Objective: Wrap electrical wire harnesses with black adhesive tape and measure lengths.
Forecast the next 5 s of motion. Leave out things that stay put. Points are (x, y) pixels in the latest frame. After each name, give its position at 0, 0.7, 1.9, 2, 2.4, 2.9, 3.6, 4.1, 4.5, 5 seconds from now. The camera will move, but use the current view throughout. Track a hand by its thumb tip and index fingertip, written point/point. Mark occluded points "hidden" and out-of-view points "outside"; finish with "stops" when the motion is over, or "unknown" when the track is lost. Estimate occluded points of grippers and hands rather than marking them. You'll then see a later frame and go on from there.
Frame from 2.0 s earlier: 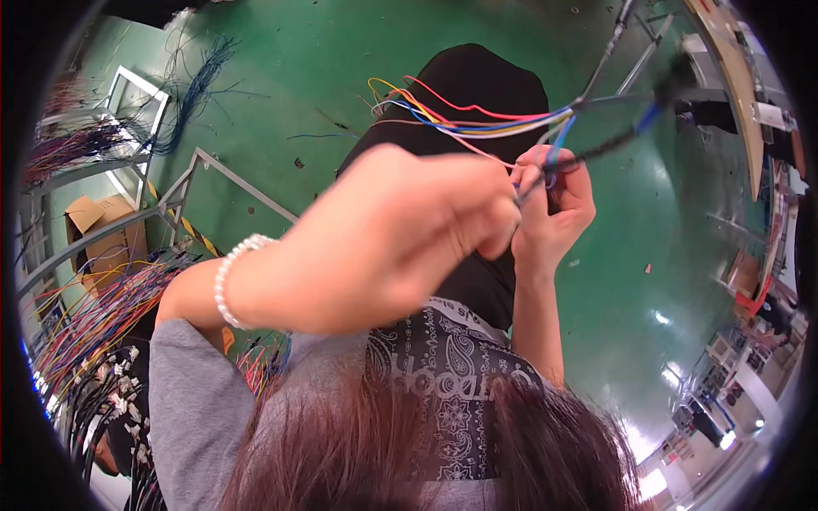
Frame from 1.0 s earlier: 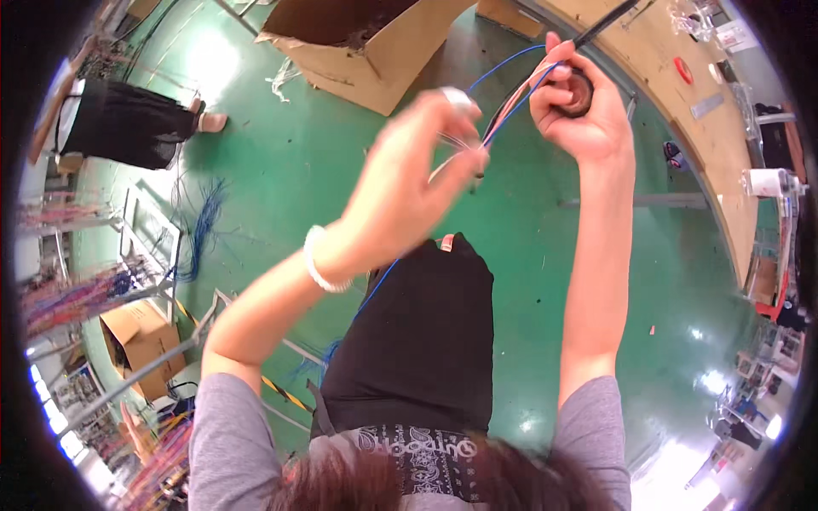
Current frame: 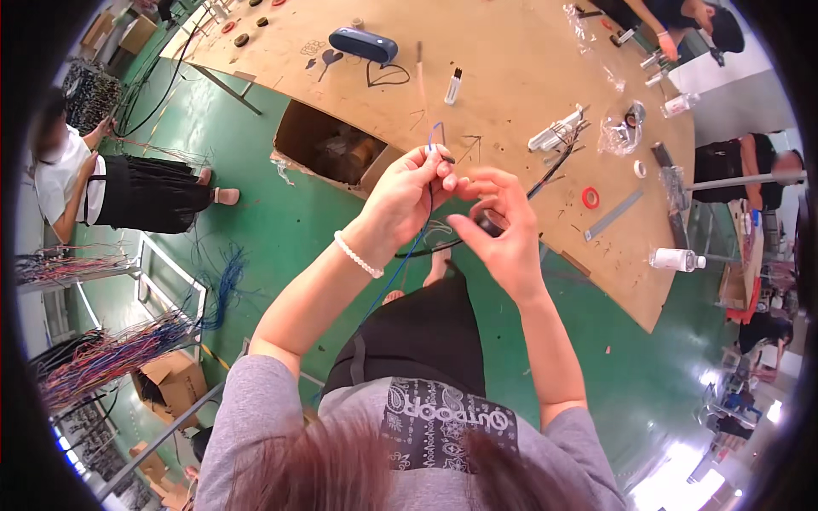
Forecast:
wire harness with pink and blue leads: (431, 204) (450, 132) (439, 97) (440, 102) (418, 88) (435, 98) (415, 107) (439, 98) (451, 98) (436, 110)
black tape roll: (491, 226) (524, 120) (483, 74) (482, 76) (475, 94) (492, 70) (488, 78) (483, 110) (471, 108) (472, 105)
left hand: (434, 146)/(446, 151) (434, 119)/(444, 124) (459, 84)/(455, 87) (460, 89)/(457, 92) (431, 84)/(443, 85) (464, 97)/(454, 86) (463, 91)/(457, 92) (460, 93)/(448, 88) (446, 101)/(441, 100) (455, 109)/(451, 106)
right hand: (459, 215)/(475, 177) (497, 123)/(490, 105) (461, 74)/(464, 74) (461, 77)/(463, 76) (455, 98)/(455, 93) (469, 69)/(470, 74) (468, 73)/(470, 75) (486, 102)/(486, 102) (467, 109)/(470, 104) (471, 111)/(480, 101)

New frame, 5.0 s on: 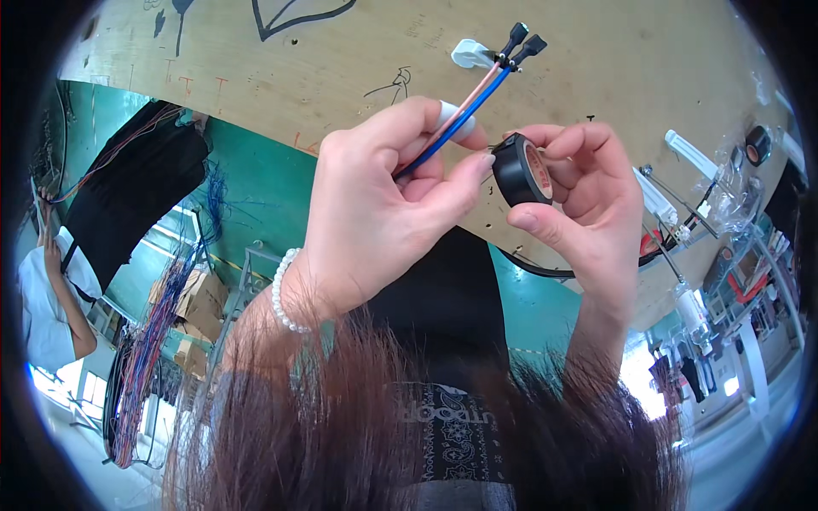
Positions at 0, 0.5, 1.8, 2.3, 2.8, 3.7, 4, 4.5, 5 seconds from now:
wire harness with pink and blue leads: (415, 164) (432, 159) (473, 128) (478, 129) (498, 112) (492, 122) (456, 154) (440, 228) (421, 207)
black tape roll: (523, 172) (515, 178) (508, 142) (509, 161) (434, 88) (432, 97) (432, 96) (444, 125) (496, 162)
left hand: (470, 164)/(463, 145) (465, 158)/(459, 144) (452, 135)/(437, 134) (456, 139)/(467, 112) (460, 139)/(473, 141) (454, 153)/(451, 152) (425, 169)/(432, 171) (453, 208)/(441, 205) (446, 214)/(436, 206)
right hand: (509, 216)/(550, 145) (500, 232)/(514, 162) (514, 179)/(485, 94) (494, 204)/(489, 110) (502, 164)/(494, 110) (494, 143)/(501, 124) (500, 126)/(455, 75) (467, 145)/(479, 122) (472, 183)/(497, 158)

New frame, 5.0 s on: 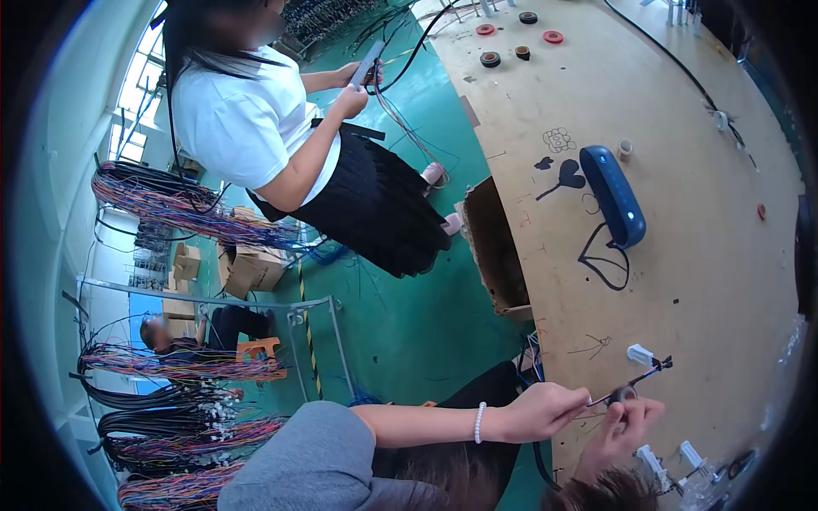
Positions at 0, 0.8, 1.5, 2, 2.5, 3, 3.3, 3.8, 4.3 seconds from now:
wire harness with pink and blue leads: (562, 402) (564, 411) (567, 411) (550, 402) (549, 400) (552, 389) (542, 372) (542, 372) hidden
black tape roll: (622, 400) (610, 377) (606, 379) (593, 392) (603, 398) (603, 399) (602, 360) (602, 360) hidden
steel ruler: (367, 64) (367, 64) (367, 64) (367, 64) (367, 64) (367, 64) (367, 64) (371, 56) (398, 51)
left hand: (584, 410)/(581, 404) (584, 414)/(580, 412) (583, 413)/(579, 411) (582, 412)/(580, 409) (584, 411)/(579, 411) (583, 392)/(579, 391) (562, 319)/(561, 313) (372, 68)/(373, 69) (387, 61)/(387, 63)
right hand: (616, 400)/(623, 399) (618, 389)/(633, 381) (623, 391)/(624, 385) (602, 407)/(607, 404) (611, 403)/(604, 387) (604, 416)/(603, 405) (590, 402)/(607, 386) (420, 137)/(425, 129) (379, 85)/(378, 85)

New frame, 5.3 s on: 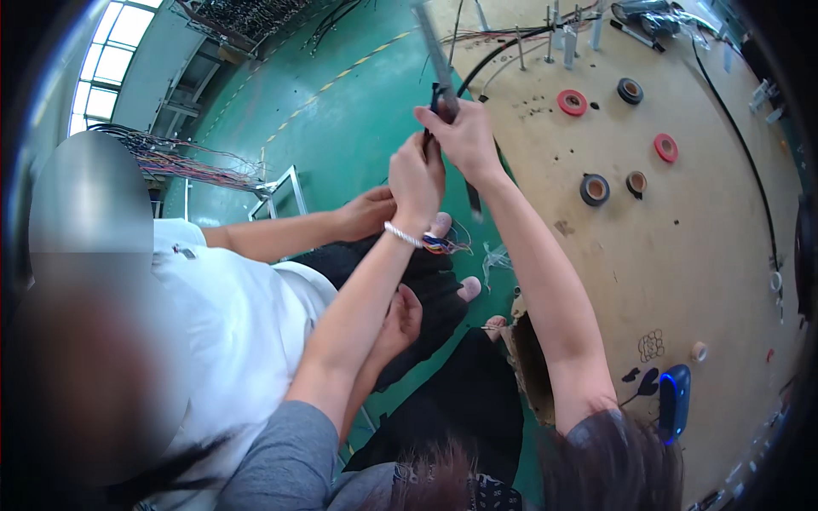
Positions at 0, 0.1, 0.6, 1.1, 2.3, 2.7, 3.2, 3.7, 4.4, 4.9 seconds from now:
black tape roll: (594, 189) (594, 189) (594, 189) (594, 189) (443, 176) (454, 168) (440, 160) (438, 159) (415, 158) (400, 157)
steel ruler: (450, 102) (464, 126) (437, 94) (476, 117) (555, 202) stops
wire harness with black taped branches: (431, 128) (437, 134) (429, 142) (433, 152) (430, 197) (445, 195) (459, 181) (458, 177) (469, 133) (459, 173)
left hand: (434, 135)/(436, 148) (425, 139)/(439, 153) (413, 135)/(433, 147) (411, 144)/(421, 153) (426, 173)/(430, 169) (420, 160)/(426, 159) (406, 155)/(422, 151) (409, 157)/(419, 155) (418, 159)/(406, 154) (409, 155)/(418, 158)
right hand: (417, 113)/(432, 126) (422, 110)/(429, 128) (414, 102)/(430, 117) (468, 124)/(489, 119) (439, 182)/(452, 178) (449, 172)/(460, 160) (433, 158)/(449, 141) (436, 156)/(449, 139) (392, 153)/(387, 138) (423, 145)/(397, 154)

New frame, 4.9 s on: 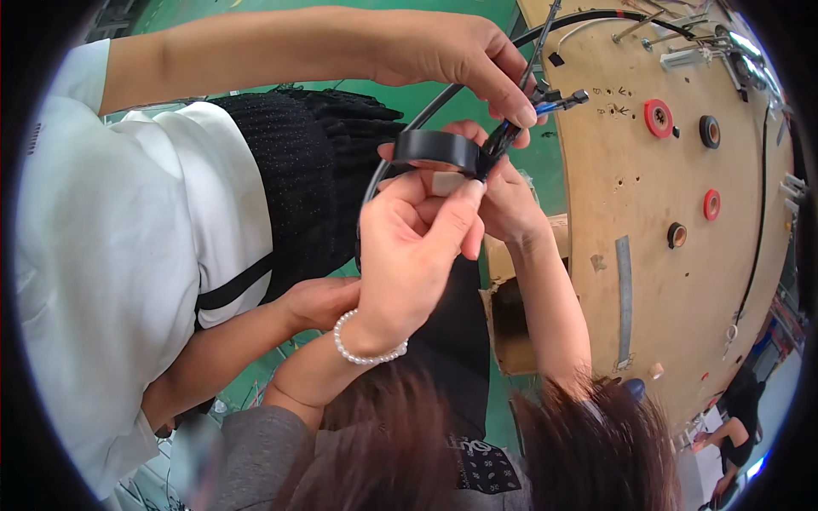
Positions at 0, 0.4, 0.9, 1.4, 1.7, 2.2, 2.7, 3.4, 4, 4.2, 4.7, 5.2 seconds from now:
black tape roll: (436, 152) (515, 211) (443, 152) (506, 192) (630, 243) (659, 223) stops
steel ruler: (624, 300) (624, 300) (624, 300) (624, 300) (624, 300) (624, 300) (624, 300) (574, 306) (441, 299) (433, 295) (426, 300) (427, 306)
wire harness with black taped branches: (492, 153) (492, 157) (490, 155) (483, 152) (470, 137) (489, 112) (456, 144) (444, 176) (457, 183) (454, 185) (448, 187) (448, 196)
left hand: (474, 184)/(483, 184) (476, 196)/(465, 193) (473, 198)/(472, 196) (454, 185)/(446, 187) (455, 164)/(458, 172) (489, 130)/(479, 149) (429, 194)/(455, 209) (426, 220)/(457, 220) (436, 218)/(463, 228) (433, 221)/(462, 230) (426, 223)/(456, 230) (422, 234)/(458, 227)
right hand: (492, 155)/(421, 132) (526, 224)/(500, 191) (515, 158)/(437, 119) (480, 199)/(476, 192) (619, 225)/(635, 215) (513, 102)/(501, 122) (603, 244)/(606, 233) (576, 308)/(575, 277) (437, 306)/(446, 298) (431, 306)/(439, 297) (425, 304)/(431, 296) unknown

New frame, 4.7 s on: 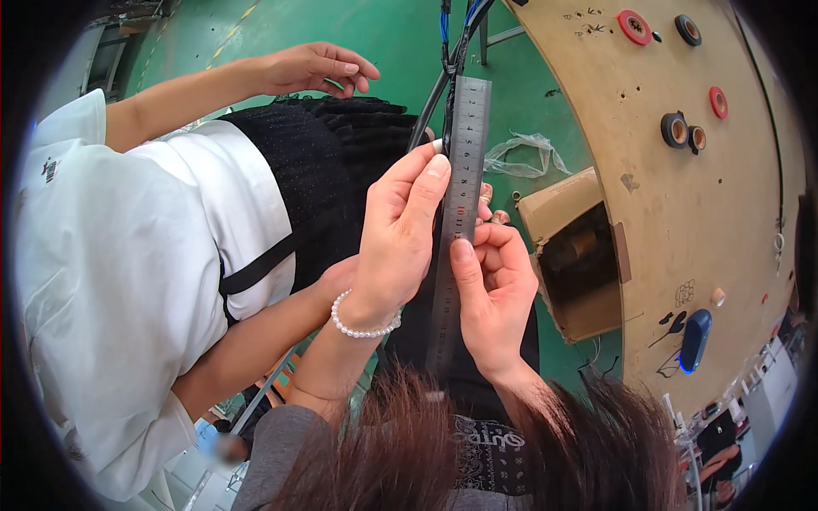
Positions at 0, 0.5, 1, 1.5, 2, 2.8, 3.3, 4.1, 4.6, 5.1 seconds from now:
steel ruler: (458, 233) (458, 232) (459, 231) (478, 255) (674, 215) (681, 217) stops
wire harness with black taped branches: (449, 118) (451, 126) (452, 120) (453, 114) (438, 123) (452, 151) (454, 139) (448, 322) stops

